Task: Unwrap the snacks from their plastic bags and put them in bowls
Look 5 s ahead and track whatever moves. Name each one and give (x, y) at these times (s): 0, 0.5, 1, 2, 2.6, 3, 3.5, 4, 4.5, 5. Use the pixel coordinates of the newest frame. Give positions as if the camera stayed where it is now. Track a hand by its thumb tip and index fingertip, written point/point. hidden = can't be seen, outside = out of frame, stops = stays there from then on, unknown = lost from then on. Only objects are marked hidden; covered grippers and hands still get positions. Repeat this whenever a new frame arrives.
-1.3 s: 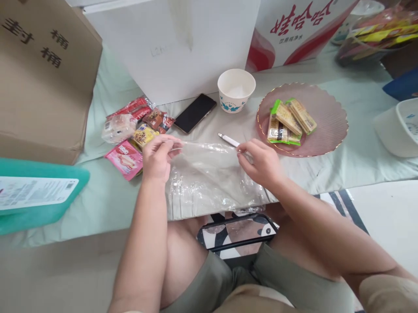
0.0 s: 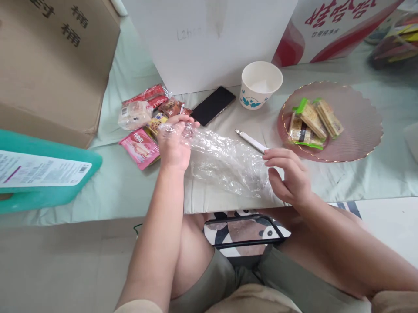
clear plastic wrap: (225, 163) (242, 157) (237, 148) (281, 142) (250, 142) (242, 169) (241, 142) (238, 147) (241, 150) (245, 154)
left hand: (184, 115)/(186, 121) (206, 137)/(200, 127) (194, 114)/(191, 118) (199, 133)/(191, 141) (205, 138)/(200, 122) (207, 146)/(211, 130) (185, 125)/(205, 129) (226, 132)/(218, 129) (234, 138)/(223, 143) (232, 156)/(215, 121)
right hand: (267, 170)/(259, 166) (288, 150)/(287, 143) (266, 159)/(266, 146) (368, 138)/(364, 151) (296, 139)/(299, 131) (304, 155)/(297, 128) (248, 144)/(253, 144) (248, 141)/(246, 142) (253, 138)/(248, 148) (259, 148)/(268, 124)

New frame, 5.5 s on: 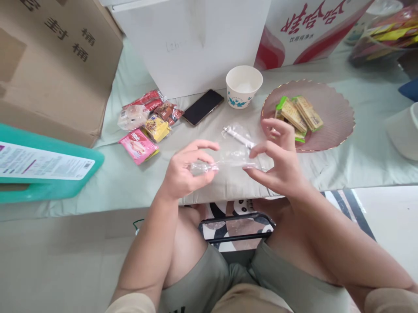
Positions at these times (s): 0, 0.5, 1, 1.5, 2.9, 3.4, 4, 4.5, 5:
clear plastic wrap: (230, 156) (231, 146) (228, 155) (227, 136) hidden hidden hidden hidden hidden
brown snack packets: (168, 112) (168, 112) (168, 112) (168, 112) (168, 112) (168, 99) (204, 125) (211, 126) (214, 119)
clear plastic wrap: (168, 112) (168, 112) (168, 112) (168, 112) (168, 112) (169, 99) (204, 125) (211, 127) (214, 120)
white utility knife: (240, 137) (240, 137) (240, 137) (240, 137) (240, 137) (237, 137) (233, 137) (225, 127) (220, 125)
left hand: (217, 168)/(213, 169) (214, 137)/(213, 137) (213, 149)/(212, 147) (219, 140)/(214, 130) (189, 124)/(188, 132) (173, 125)/(173, 134) (204, 124)/(199, 116) (217, 132)/(203, 116) (215, 125)/(211, 114)
right hand: (241, 167)/(253, 160) (239, 148)/(245, 150) (247, 146)/(242, 148) (230, 143)/(240, 144) (200, 65)/(202, 68) (173, 110)/(170, 87) (241, 145)/(239, 143) (226, 128)/(224, 141) (219, 134)/(220, 147)

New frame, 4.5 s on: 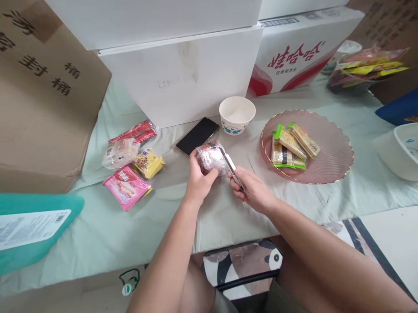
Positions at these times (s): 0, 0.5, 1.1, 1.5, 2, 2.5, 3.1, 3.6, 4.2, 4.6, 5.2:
brown snack packets: (212, 159) (215, 154) (199, 164) (210, 179) (216, 186) (223, 187) (229, 196) (219, 195) (222, 197) stops
clear plastic wrap: (212, 159) (215, 154) (200, 163) (210, 176) (206, 184) (203, 186) (216, 193) (199, 194) (202, 196) (207, 205) (202, 210)
white utility knife: (233, 170) (226, 169) (238, 169) (241, 166) stops
left hand: (219, 167)/(203, 149) (218, 162)/(212, 149) (202, 167)/(188, 157) (210, 180)/(205, 171) (190, 177)/(189, 173) (171, 187)/(167, 173) (193, 183)/(195, 184) (192, 168)/(195, 171) (191, 165)/(193, 167) (194, 176)/(189, 165) (184, 170)/(180, 182)
right hand: (231, 167)/(229, 178) (224, 175)/(224, 184) (242, 178)/(238, 173) (236, 183)/(229, 172) (233, 187)/(226, 183) (264, 182)/(248, 176) (269, 178)/(257, 170) (234, 186)/(215, 184) (243, 224)/(232, 219) (244, 188)/(228, 174) (228, 200)/(222, 192)

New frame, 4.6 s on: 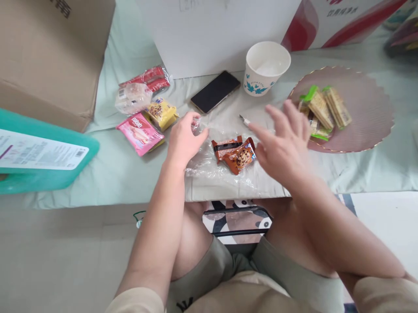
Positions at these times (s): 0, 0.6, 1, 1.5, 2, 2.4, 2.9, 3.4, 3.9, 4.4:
brown snack packets: (234, 154) (230, 157) (331, 121) stops
clear plastic wrap: (214, 163) (209, 166) (227, 160) (238, 150) (232, 165) (224, 162) (226, 160) (229, 151) (236, 156) (233, 147)
left hand: (205, 130)/(201, 119) (197, 123)/(191, 134) (201, 121)/(196, 131) (215, 122)/(208, 106) (212, 180)/(221, 158) (208, 151)/(209, 140) (221, 195)/(221, 171) (224, 194)/(236, 162) (210, 177)/(219, 180) (194, 170)/(200, 169)
right hand: (258, 145)/(245, 128) (238, 158)/(233, 150) (315, 129)/(336, 108) (261, 169)/(248, 164) (262, 151)/(256, 142) (242, 202)/(225, 180) (255, 193)/(236, 187) (267, 175)/(255, 180) (281, 155)/(272, 139) (288, 147)/(288, 150)

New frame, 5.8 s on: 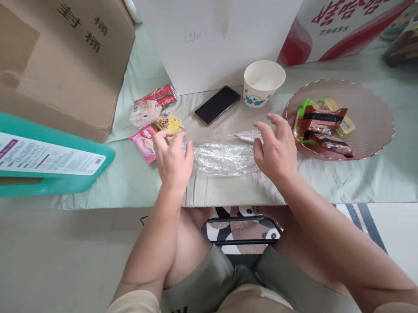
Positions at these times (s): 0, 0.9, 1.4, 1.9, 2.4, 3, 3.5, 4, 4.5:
clear plastic wrap: (223, 156) (223, 177) (234, 174) (234, 158) (242, 143) (238, 151) (240, 145) (253, 142) (238, 126)
left hand: (190, 143)/(188, 136) (204, 159)/(196, 142) (208, 149)/(193, 130) (239, 165)/(228, 178) (228, 159)/(229, 160) (221, 139)/(212, 133) (234, 148)/(232, 142) (226, 140)/(226, 131) (237, 128)/(240, 124)
right hand: (260, 140)/(251, 126) (236, 173)/(238, 163) (242, 159)/(242, 159) (249, 135)/(251, 131) (256, 163)/(259, 140) (249, 147)/(254, 149) (254, 143)/(250, 143) (262, 144)/(270, 139) (242, 127)/(248, 123)

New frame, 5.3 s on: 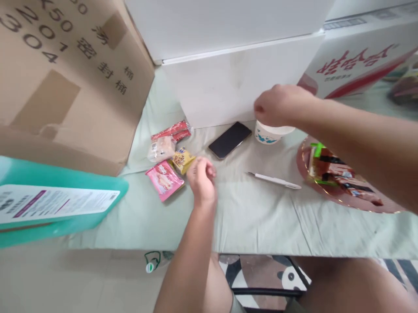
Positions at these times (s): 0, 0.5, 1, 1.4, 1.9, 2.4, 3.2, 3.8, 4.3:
yellow snack packets: (183, 160) (189, 159) (253, 166) (242, 164) (247, 168) (243, 162) (249, 180) (249, 189) (248, 189)
clear plastic wrap: (183, 160) (189, 159) (253, 168) (242, 164) (247, 168) (244, 162) (248, 179) (234, 187) (237, 186)
left hand: (205, 159)/(207, 171) (163, 173)/(168, 187) (254, 178)/(244, 162) (246, 166)/(233, 153) (253, 179)/(244, 159) (249, 170)/(235, 153) (246, 178)/(244, 179) (215, 186)/(211, 181) (206, 186)/(205, 171)
right hand: (236, 120)/(242, 120) (194, 166)/(185, 151) (268, 175)/(258, 172) (277, 185)/(275, 186) (272, 185)/(271, 192) (271, 189)/(268, 202) (267, 198)/(260, 182) (265, 194)/(261, 193) (290, 198)/(280, 189)

